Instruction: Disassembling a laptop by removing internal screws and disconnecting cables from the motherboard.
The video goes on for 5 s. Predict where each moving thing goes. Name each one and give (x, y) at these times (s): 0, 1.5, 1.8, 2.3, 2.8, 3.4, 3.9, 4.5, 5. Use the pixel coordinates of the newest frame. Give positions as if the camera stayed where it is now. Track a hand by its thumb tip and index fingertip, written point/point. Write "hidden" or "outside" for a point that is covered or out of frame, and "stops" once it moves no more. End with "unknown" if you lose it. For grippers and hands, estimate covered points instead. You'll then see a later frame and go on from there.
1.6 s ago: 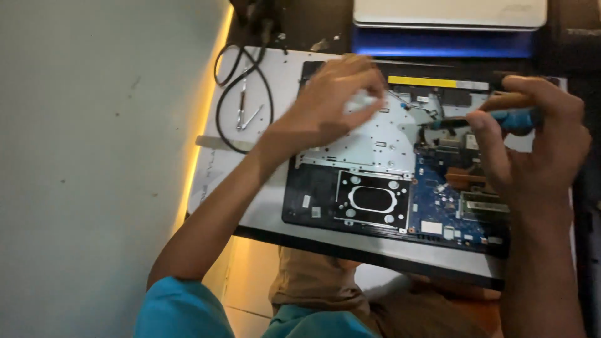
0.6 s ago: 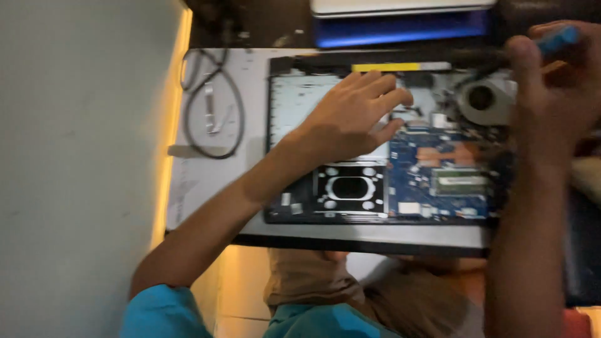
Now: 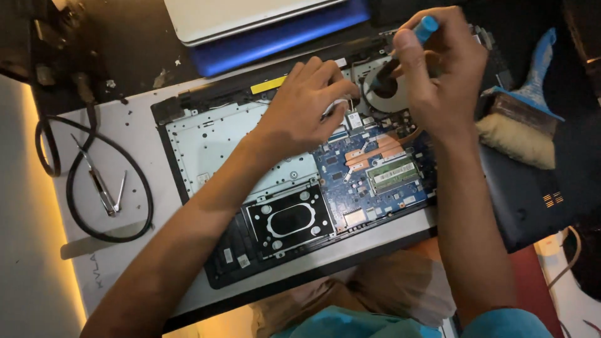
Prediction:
blue-handled screwdriver: (402, 54) (368, 86) (371, 78) (366, 85) (369, 87) (368, 89) (366, 83) (365, 82) (382, 62)
left hand: (342, 104)/(352, 95) (350, 125)/(334, 122) (350, 126)/(332, 123) (348, 124)/(339, 91) (347, 123)/(337, 94) (350, 122)/(347, 83) (350, 122)/(348, 77) (349, 122)/(350, 67) (339, 116)/(344, 107)
right hand: (400, 37)/(407, 32) (357, 100)/(364, 103) (360, 95)/(364, 87) (359, 99)/(362, 101) (360, 110)/(362, 105) (354, 106)/(362, 104) (359, 101)/(359, 97) (350, 99)/(347, 95) (365, 70)/(366, 61)

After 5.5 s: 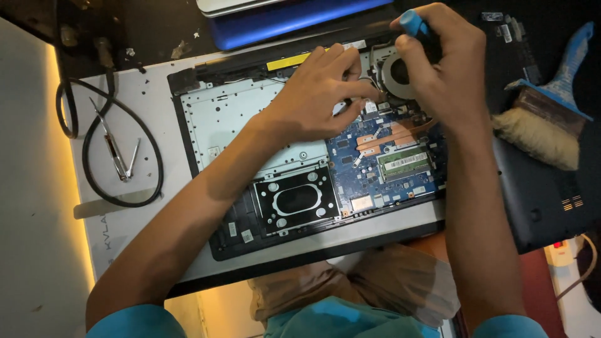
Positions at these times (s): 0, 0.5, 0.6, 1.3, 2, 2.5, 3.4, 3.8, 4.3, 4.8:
blue-handled screwdriver: (415, 26) (411, 33) (410, 32) (407, 37) (401, 38) (399, 39) (537, 83) (499, 38) (466, 5) (441, 14)
small Wi-Fi card with white label: (370, 106) (370, 106) (370, 106) (370, 106) (370, 103) (416, 92) (510, 69) (479, 45) hidden hidden
left hand: (358, 97)/(372, 100) (367, 104)/(366, 92) (365, 103)/(365, 94) (362, 102)/(366, 87) (369, 99)/(373, 95) (303, 50)/(304, 35) (454, 117)/(456, 93) (363, 97)/(366, 96) (327, 92)/(352, 80) (349, 93)/(349, 76)
right hand: (404, 41)/(398, 29) (398, 45)/(395, 33) (397, 44)/(393, 34) (395, 46)/(393, 35) (391, 50)/(391, 37) (389, 51)/(387, 38) (514, 89)/(515, 104) (485, 59)/(490, 60) (444, 16)/(458, 6) (431, 15)/(424, 20)

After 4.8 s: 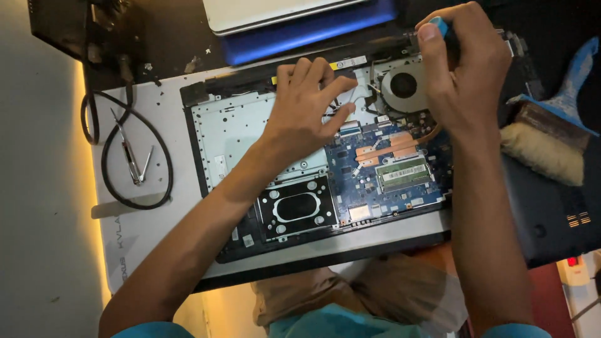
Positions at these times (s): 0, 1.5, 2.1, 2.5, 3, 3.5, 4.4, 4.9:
blue-handled screwdriver: (439, 27) (405, 100) (408, 98) (414, 101) (408, 103) (409, 105) (404, 99) (403, 80)
left hand: (352, 102)/(352, 86) (354, 123)/(368, 115) (357, 118)/(366, 107) (357, 119)/(363, 109) (357, 120)/(362, 110) (358, 121)/(366, 109) (362, 120)/(369, 111) (370, 120)/(372, 113)
right hand: (428, 29)/(422, 33) (396, 123)/(385, 112) (400, 125)/(405, 116) (399, 132)/(404, 122) (401, 126)/(407, 123) (400, 128)/(412, 130) (388, 120)/(396, 119) (391, 94)/(397, 84)

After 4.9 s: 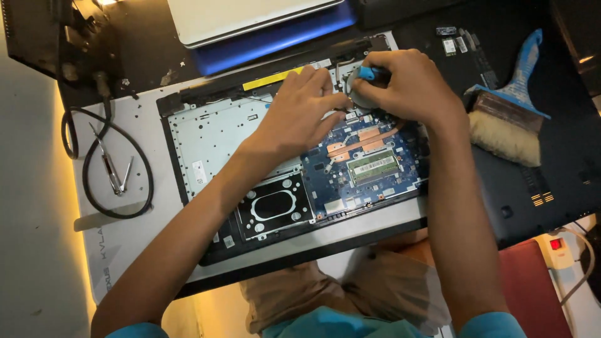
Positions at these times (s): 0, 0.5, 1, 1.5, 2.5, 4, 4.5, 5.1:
thin black internal laptop cable: (346, 94) (346, 89) (345, 88) (347, 87) (348, 84) (337, 94) (333, 86) (339, 87)
left hand: (342, 113)/(344, 107) (342, 105)/(344, 107) (342, 104)/(344, 100) (340, 106)/(345, 108) (339, 102)/(343, 96) (334, 95)/(337, 93) (326, 98)/(340, 76) (335, 91)/(336, 86)
right hand: (362, 87)/(366, 78) (361, 90)/(365, 74) (361, 90)/(364, 76) (366, 90)/(369, 74) (365, 86)/(365, 70) (352, 98)/(351, 88) (346, 92)/(347, 82) (349, 81)/(348, 77)

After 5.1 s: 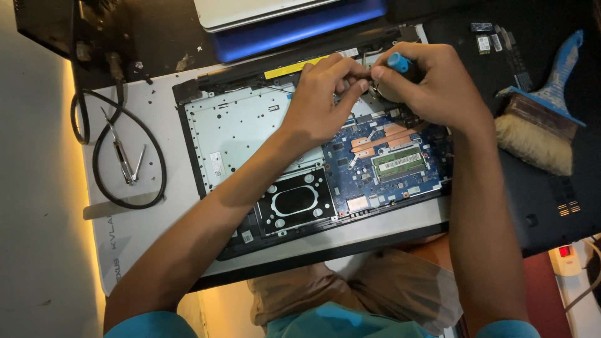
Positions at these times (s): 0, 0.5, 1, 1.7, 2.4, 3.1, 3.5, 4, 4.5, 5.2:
blue-handled screwdriver: (401, 64) (395, 70) (394, 71) (394, 75) (400, 67) (406, 67) (463, 31) (504, 23) (473, 39) (466, 41)
thin black internal laptop cable: (370, 83) (362, 86) (362, 84) (362, 85) (364, 78) (367, 87) (362, 89) (363, 102) hidden hidden
left hand: (364, 86)/(365, 81) (360, 79)/(362, 77) (355, 68)/(355, 71) (359, 76)/(362, 75) (362, 87)/(363, 80) (377, 108)/(378, 65) (372, 97)/(365, 97) (366, 123)/(380, 96) (373, 107)/(373, 99) (412, 90)/(419, 90)
right hand: (378, 77)/(376, 73) (370, 87)/(369, 72) (372, 84)/(365, 72) (366, 86)/(364, 73) (377, 78)/(371, 61) (385, 80)/(378, 61) (435, 29)/(431, 27) (482, 4)/(458, 37) (541, 13)/(520, 15) (445, 29)/(455, 36)

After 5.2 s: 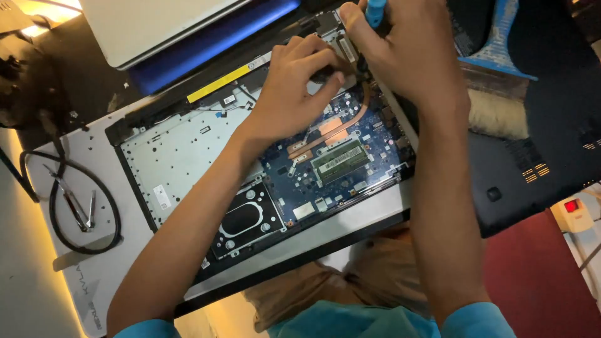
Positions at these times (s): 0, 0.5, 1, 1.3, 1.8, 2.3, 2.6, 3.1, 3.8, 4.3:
blue-handled screwdriver: (375, 15) (372, 20) (371, 29) (372, 28) (369, 32) (373, 36) (372, 38) (375, 39) stops
left hand: (339, 79)/(345, 77) (335, 90)/(338, 82) (335, 92)/(335, 86) (335, 92)/(336, 86) (336, 92)/(339, 83) (334, 93)/(338, 84) (335, 94)/(341, 88) (338, 92)/(343, 88) (334, 92)/(339, 81) (337, 92)/(343, 84)
right hand: (348, 8)/(364, 13) (346, 13)/(361, 20) (344, 16)/(359, 30) (345, 17)/(358, 27) (344, 23)/(354, 31) (347, 20)/(360, 38) (349, 30)/(355, 34) (353, 30)/(360, 36) stops

